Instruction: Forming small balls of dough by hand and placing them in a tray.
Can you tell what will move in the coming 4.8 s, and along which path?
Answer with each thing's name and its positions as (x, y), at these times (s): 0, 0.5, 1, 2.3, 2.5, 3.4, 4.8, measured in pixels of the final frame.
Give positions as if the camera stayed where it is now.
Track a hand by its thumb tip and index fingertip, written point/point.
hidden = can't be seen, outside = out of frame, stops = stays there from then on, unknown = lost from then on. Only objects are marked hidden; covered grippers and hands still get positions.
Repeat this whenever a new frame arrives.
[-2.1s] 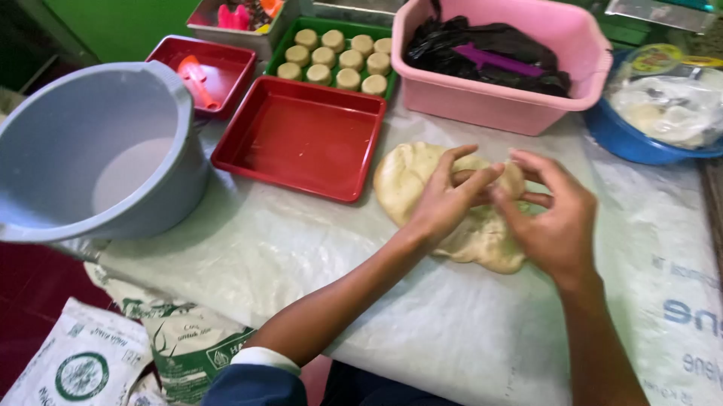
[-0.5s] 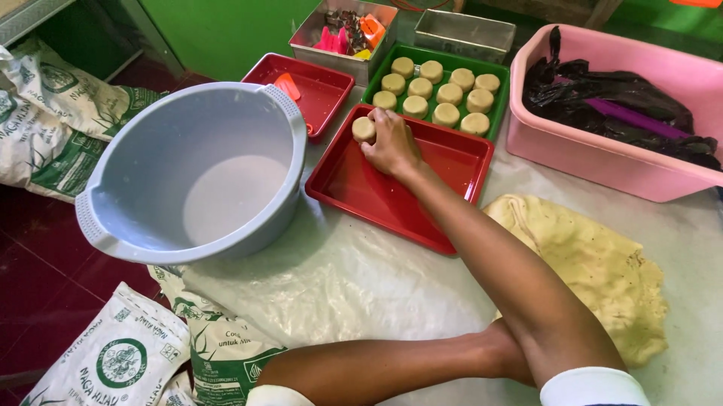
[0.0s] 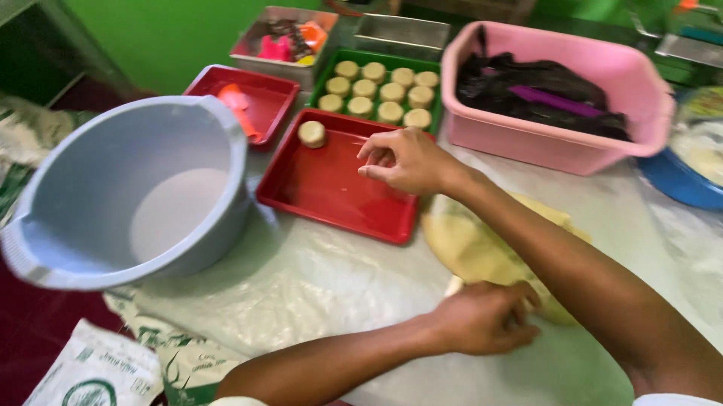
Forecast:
left hand: (526, 335)/(530, 306) (403, 288)/(411, 283) (427, 219)/(416, 219) (437, 206)/(421, 248) (438, 207)/(421, 247) (438, 215)/(420, 248) (443, 220)/(423, 247)
right hand: (368, 172)/(365, 163) (435, 179)/(438, 174) (416, 195)/(424, 203) (423, 198)/(442, 196) (424, 207)/(440, 208) (419, 184)/(439, 206) (494, 139)/(482, 179)

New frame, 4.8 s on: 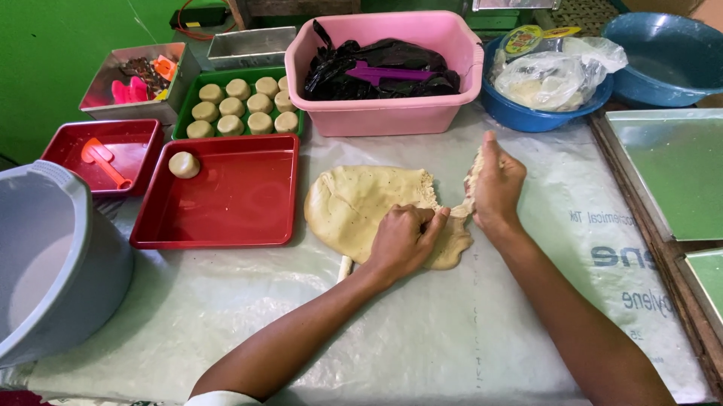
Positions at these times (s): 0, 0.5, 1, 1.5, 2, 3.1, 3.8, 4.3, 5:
small piece of dough: (474, 180) (474, 162) (392, 189) (381, 188) (381, 197) (387, 205) (394, 206) (391, 206) (388, 207)
left hand: (442, 214)/(423, 242) (416, 197)/(416, 204) (384, 177)/(394, 166) (393, 187)/(392, 171) (400, 197)/(403, 182) (416, 206)/(406, 210) (419, 209)/(411, 213) (411, 202)/(412, 215) (406, 191)/(412, 191)
right hand: (492, 132)/(481, 172) (518, 133)/(485, 143) (404, 196)/(393, 179) (405, 199)/(410, 163) (451, 165)/(451, 149) (451, 224)/(452, 215) (460, 217)/(448, 218) (476, 173)/(472, 157) (403, 212)/(408, 176)

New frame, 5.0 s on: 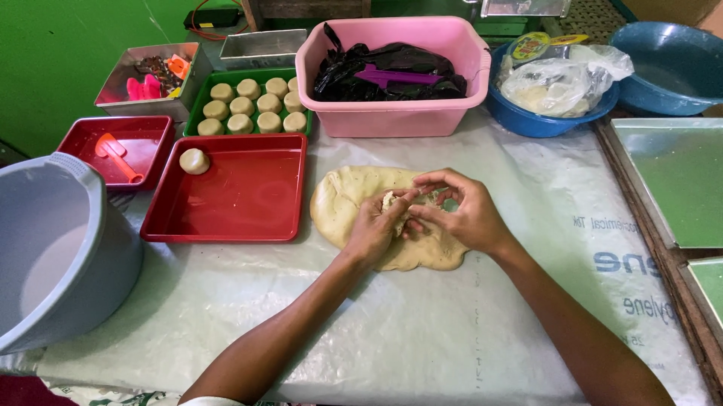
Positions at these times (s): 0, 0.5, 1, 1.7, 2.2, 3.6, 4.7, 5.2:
small piece of dough: (393, 210) (390, 210) (391, 205) (384, 208) (398, 191) (385, 199) (373, 210) (365, 208)
left hand: (412, 194)/(417, 194) (402, 198)/(406, 184) (401, 208)/(405, 178) (412, 200)/(392, 224) (402, 158)/(416, 185) (388, 185)/(392, 197) (374, 180)/(393, 205) (357, 167)/(378, 205)
right hand: (408, 215)/(414, 179) (430, 188)/(425, 172) (427, 188)/(421, 179) (423, 188)/(418, 182) (402, 174)/(397, 164) (430, 205)/(430, 197) (400, 201)/(398, 196) (417, 201)/(413, 197)

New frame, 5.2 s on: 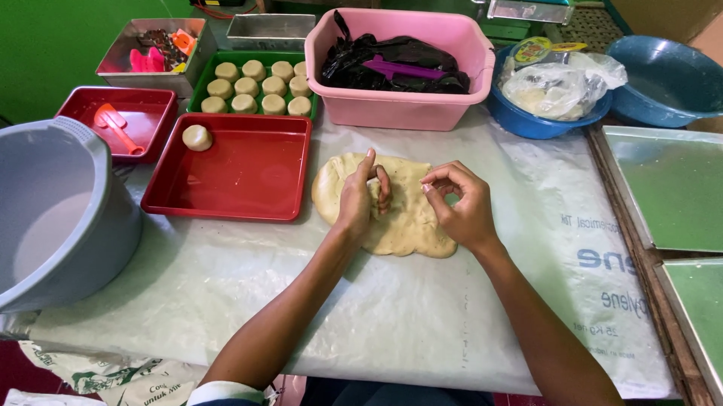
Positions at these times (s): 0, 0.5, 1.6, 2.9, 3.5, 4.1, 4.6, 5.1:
small piece of dough: (374, 192) (391, 192) (398, 211) (432, 206) (425, 205) (436, 209) (442, 212) (402, 171)
left hand: (370, 150)/(387, 190) (361, 147)/(398, 167) (363, 176)/(399, 141) (449, 263)/(423, 150) (423, 226)/(402, 131) (410, 200)/(400, 130) (445, 229)/(453, 187) (403, 171)/(390, 134)
right hand: (426, 188)/(423, 184) (380, 206)/(382, 173) (402, 181)/(402, 137) (458, 157)/(432, 115) (456, 164)/(422, 119) (420, 179)/(392, 188) (513, 149)/(472, 145) (390, 202)/(403, 137)

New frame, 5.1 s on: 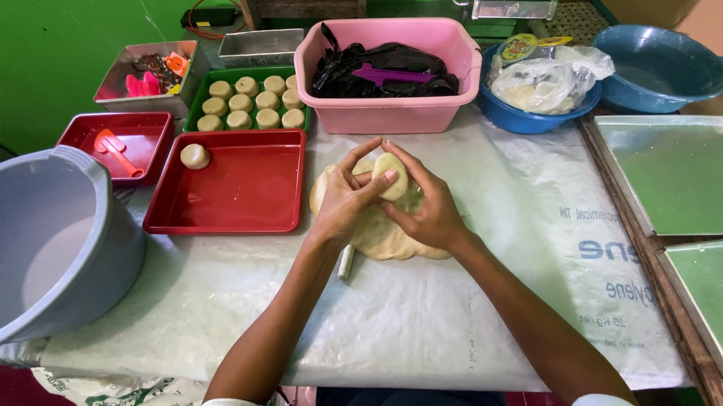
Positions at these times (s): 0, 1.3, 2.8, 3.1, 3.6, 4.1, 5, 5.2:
small piece of dough: (390, 177) (401, 200) (401, 199) (397, 195) (402, 194) (403, 202) stops
left hand: (390, 177)/(376, 142) (409, 206)/(383, 153) (399, 188)/(379, 150) (400, 195)/(378, 153) (404, 206)/(383, 149) (405, 195)/(380, 153) (404, 189)/(389, 151) (410, 196)/(395, 155)
right hand: (380, 208)/(387, 144) (379, 206)/(377, 181) (376, 219)/(377, 180) (381, 210)/(377, 185) (386, 213)/(379, 176) (376, 215)/(374, 190) (379, 211)/(380, 177) (376, 209)/(382, 191)

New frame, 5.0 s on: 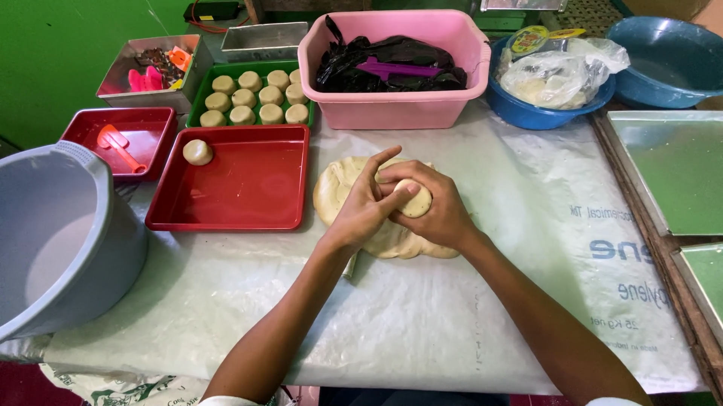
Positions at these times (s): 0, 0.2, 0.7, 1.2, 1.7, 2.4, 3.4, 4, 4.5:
small piece of dough: (412, 197) (413, 196) (414, 194) (409, 199) (418, 194) (413, 198) (388, 173) (382, 179) (400, 186)
left hand: (409, 187)/(394, 148) (415, 194)/(400, 152) (412, 194)/(401, 149) (414, 191)/(405, 147) (400, 192)/(402, 150) (406, 191)/(405, 151) (360, 157)/(374, 144) (379, 154)/(396, 161) (416, 189)/(412, 183)
right hand: (384, 210)/(385, 175) (381, 208)/(387, 189) (384, 206)/(391, 188) (381, 208)/(386, 188) (385, 208)/(392, 182) (387, 208)/(389, 183) (392, 183)/(401, 158) (377, 203)/(392, 153) (389, 191)/(391, 166)

